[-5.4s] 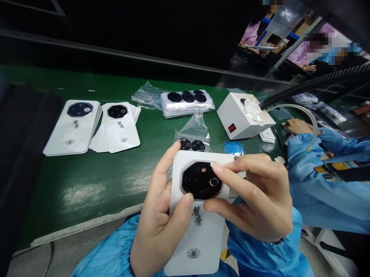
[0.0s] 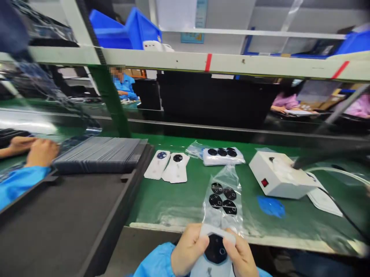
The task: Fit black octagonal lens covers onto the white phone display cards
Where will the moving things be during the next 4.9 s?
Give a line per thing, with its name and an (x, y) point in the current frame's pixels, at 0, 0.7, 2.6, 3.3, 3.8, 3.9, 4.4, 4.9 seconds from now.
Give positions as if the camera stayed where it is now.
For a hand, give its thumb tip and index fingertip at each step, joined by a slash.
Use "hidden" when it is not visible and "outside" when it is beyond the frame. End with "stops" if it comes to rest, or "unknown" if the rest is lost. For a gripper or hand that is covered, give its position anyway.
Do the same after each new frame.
white phone display card: (213, 262) (209, 211) hidden (176, 165) stops
white phone display card: (157, 165) (157, 165) hidden (242, 275) outside outside outside outside
blue protective film: (162, 155) (162, 155) hidden (245, 243) (239, 249) (238, 250) (237, 250) (236, 247)
left hand: (210, 231)/(216, 248) (208, 181)/(206, 182) unknown

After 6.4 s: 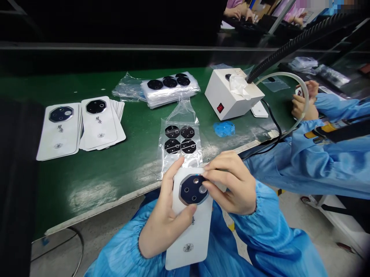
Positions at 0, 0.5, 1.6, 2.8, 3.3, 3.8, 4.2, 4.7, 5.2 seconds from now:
white phone display card: (189, 218) (187, 215) (172, 198) (294, 156) (303, 159) (242, 205) (182, 209) (179, 204) (179, 204)
blue protective film: (194, 189) (190, 191) (221, 128) hidden hidden hidden hidden hidden hidden
left hand: (195, 200)/(180, 159) (192, 200)/(182, 164) (175, 174)/(151, 146) (308, 133)/(303, 130) (322, 136)/(317, 133) (256, 195)/(250, 158) (183, 191)/(157, 161) (180, 195)/(148, 163) (179, 193)/(152, 162)
right hand: (206, 182)/(204, 179) (198, 178)/(200, 181) (227, 127)/(228, 126) unknown

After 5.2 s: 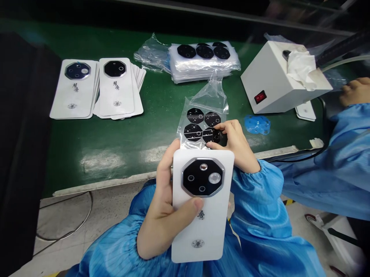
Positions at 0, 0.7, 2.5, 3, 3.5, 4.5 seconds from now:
white phone display card: (201, 206) (197, 206) (188, 186) (190, 193) (192, 197) (200, 219)
right hand: (207, 143)/(214, 130) (208, 140)/(214, 128) (212, 227)/(194, 194) (209, 215)/(197, 193) (200, 202)/(202, 202) unknown

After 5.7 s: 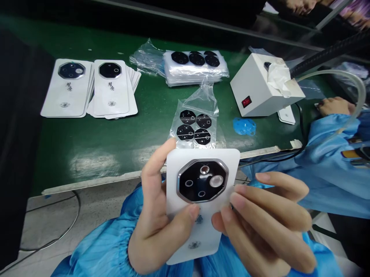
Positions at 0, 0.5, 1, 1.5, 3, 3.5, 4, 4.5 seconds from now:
left hand: (199, 204)/(173, 142) (197, 204)/(169, 141) (193, 198)/(172, 143) (196, 200)/(178, 143) (199, 192)/(179, 132) (203, 196)/(182, 131) (200, 196)/(174, 134) (197, 213)/(166, 139)

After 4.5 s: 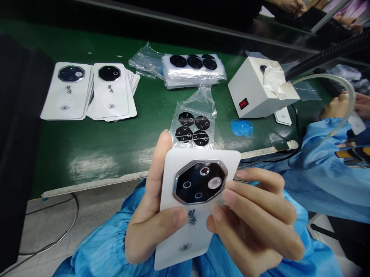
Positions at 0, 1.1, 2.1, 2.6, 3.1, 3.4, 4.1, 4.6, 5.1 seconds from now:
white phone display card: (193, 209) (327, 176) (245, 210) (219, 210) (216, 211) (215, 207) (205, 200) (200, 199) (190, 174)
left hand: (193, 213)/(163, 142) (352, 154)/(347, 151) (222, 171)/(199, 138) (190, 178)/(185, 136) (210, 192)/(188, 140) (210, 192)/(194, 141) (199, 182)/(182, 139) (195, 175)/(181, 134) (184, 145)/(168, 116)
right hand: (216, 198)/(214, 222) (315, 221)/(317, 237) (286, 205)/(313, 175) (244, 196)/(288, 171) (238, 194)/(284, 173) (236, 191)/(280, 170) (229, 184)/(261, 161) (225, 180)/(251, 153) (263, 117)/(263, 102)

